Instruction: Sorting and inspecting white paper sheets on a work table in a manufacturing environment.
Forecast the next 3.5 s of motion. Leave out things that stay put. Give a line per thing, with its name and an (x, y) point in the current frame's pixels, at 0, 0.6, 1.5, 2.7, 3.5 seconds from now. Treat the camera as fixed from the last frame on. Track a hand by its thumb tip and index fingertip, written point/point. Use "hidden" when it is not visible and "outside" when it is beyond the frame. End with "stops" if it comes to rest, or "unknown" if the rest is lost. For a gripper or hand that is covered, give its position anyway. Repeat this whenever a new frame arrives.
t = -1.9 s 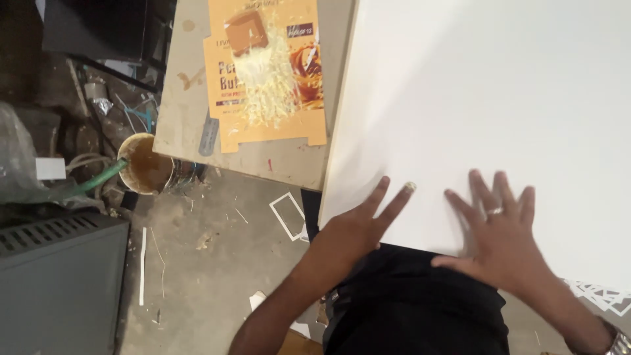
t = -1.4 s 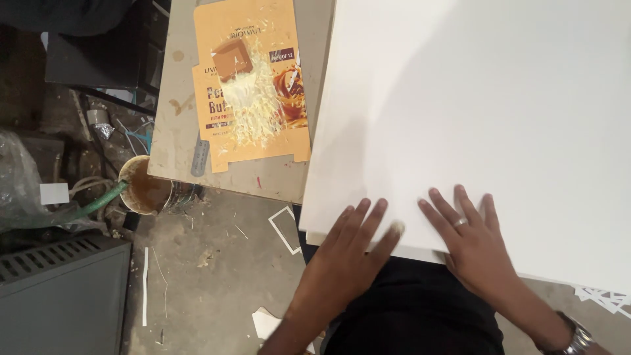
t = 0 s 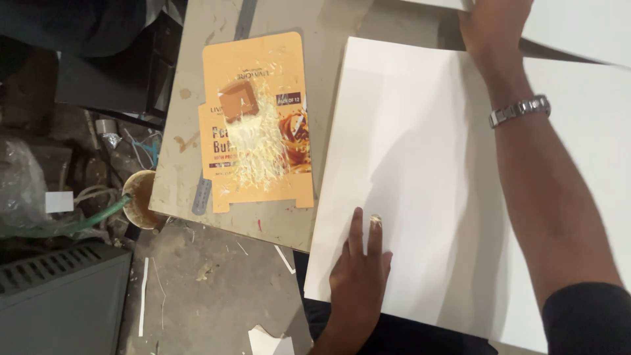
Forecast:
large white paper sheet: (577, 25) outside hidden hidden hidden
left hand: (390, 257)/(370, 219) (261, 145)/(242, 125) (267, 164)/(262, 145) (341, 63)/(348, 58) (337, 67)/(346, 68)
right hand: (466, 11)/(477, 0) (442, 15)/outside (394, 88)/(416, 54) (396, 81)/(410, 57) (397, 85)/(411, 59)

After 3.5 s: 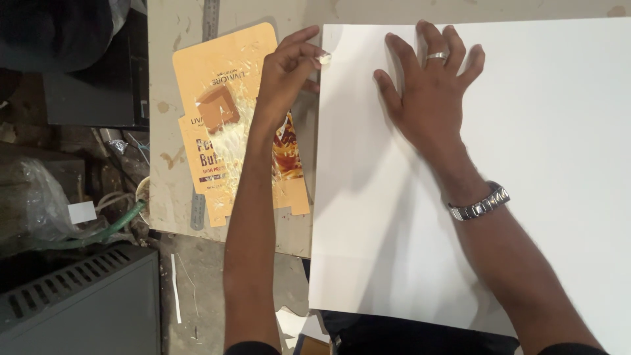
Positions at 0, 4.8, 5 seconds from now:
left hand: (312, 59)/(323, 59) (391, 336)/(386, 315) (385, 294)/(422, 292)
right hand: (381, 75)/(395, 42) (501, 176)/(495, 168) (462, 275)/(475, 232)

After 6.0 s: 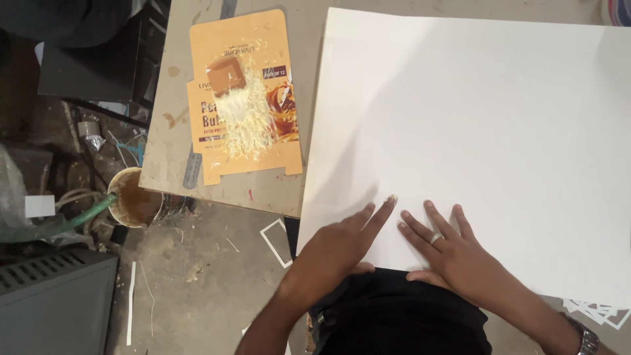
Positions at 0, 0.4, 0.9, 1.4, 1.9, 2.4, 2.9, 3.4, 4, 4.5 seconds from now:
large white paper sheet: (473, 148) (476, 153) (475, 156) (480, 157) (476, 157) (475, 159) (467, 152) (461, 147) (453, 150) (467, 113)
left hand: (370, 271)/(391, 199) (369, 264)/(388, 198) (371, 276)/(392, 208) (384, 281)/(394, 207) (390, 283)/(390, 214) (387, 259)/(408, 223) (387, 268)/(404, 211) (380, 275)/(412, 211) (377, 251)/(405, 203) (373, 225)/(348, 210)
right hand: (407, 282)/(401, 223) (407, 285)/(399, 229) (409, 283)/(400, 232) (411, 286)/(403, 233) (410, 281)/(406, 234) (411, 276)/(410, 238) (418, 277)/(409, 242) (416, 283)/(412, 230) (426, 267)/(409, 221) (384, 166)/(374, 137)

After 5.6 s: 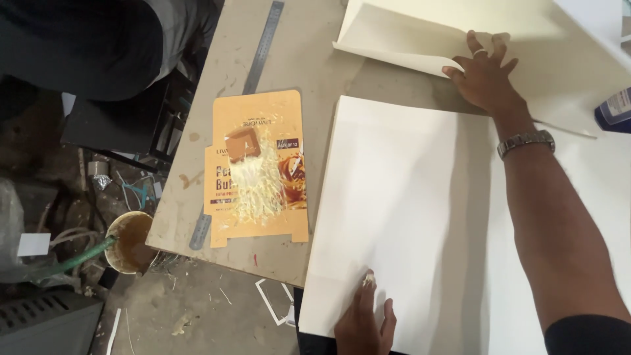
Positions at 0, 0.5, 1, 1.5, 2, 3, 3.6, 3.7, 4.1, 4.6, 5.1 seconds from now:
large white paper sheet: (498, 54) (502, 41) (494, 38) (496, 35) (496, 35) hidden hidden hidden hidden hidden hidden
left hand: (388, 303)/(368, 280) (385, 292)/(373, 247) (384, 290)/(378, 243) (387, 285)/(368, 238) (267, 223)/(254, 198) (263, 214)/(261, 200) (326, 137)/(330, 120) (332, 119)/(335, 104) (338, 108)/(343, 98) (334, 117)/(339, 112) (336, 112)/(340, 109)
right hand: (443, 71)/(452, 60) (442, 69)/(453, 59) (436, 72)/(450, 56) (398, 158)/(398, 147) (391, 180)/(395, 168) (392, 179)/(398, 166) (390, 179)/(398, 158) stops

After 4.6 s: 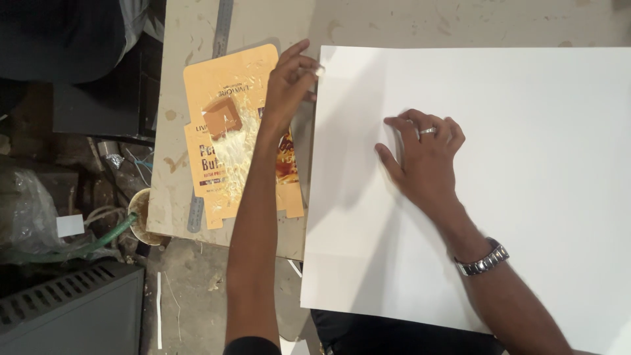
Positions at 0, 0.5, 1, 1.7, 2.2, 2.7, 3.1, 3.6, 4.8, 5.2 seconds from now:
left hand: (313, 72)/(318, 66) (315, 65)/(320, 61) (317, 59)/(326, 47) (309, 128)/(320, 118) (304, 207)/(314, 200) (303, 285)/(311, 286) (281, 237)/(289, 221) (312, 61)/(316, 42) (306, 209)/(313, 206) (308, 293)/(314, 295)
right hand: (379, 148)/(389, 121) (379, 150)/(389, 123) (381, 149)/(391, 123) (381, 144)/(394, 122) (388, 149)/(399, 128) (400, 153)/(404, 128) (400, 148)/(407, 121) (374, 146)/(387, 125) (384, 149)/(393, 128) (403, 148)/(414, 120)

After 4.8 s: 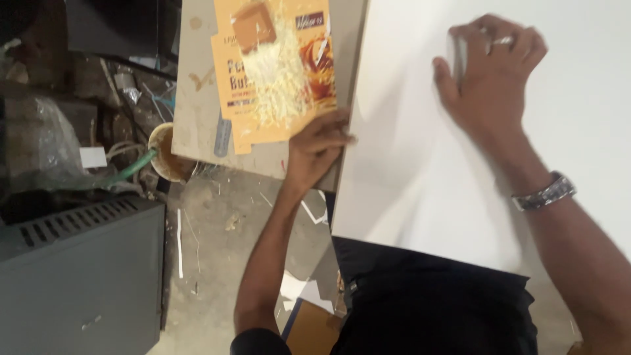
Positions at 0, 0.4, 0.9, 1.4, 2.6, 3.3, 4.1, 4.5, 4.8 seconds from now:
large white paper sheet: (518, 113) (518, 113) (518, 113) (533, 126) (527, 106) (524, 113) (519, 121) (521, 114) (520, 106)
left hand: (343, 141)/(352, 137) (337, 234)/(345, 235) (351, 249)/(360, 237) (402, 273)/(434, 206) (341, 50)/(353, 49) (329, 21)/outside (335, 74)/(357, 74) (333, 135)/(348, 143) (294, 210)/(287, 206)
right hand: (445, 69)/(460, 40) (468, 68)/(491, 28) (453, 66)/(467, 36) (456, 264)/(473, 198) (465, 266)/(456, 206) (463, 270)/(462, 211) (469, 274)/(470, 214) (484, 273)/(478, 213) (491, 259)/(473, 209)

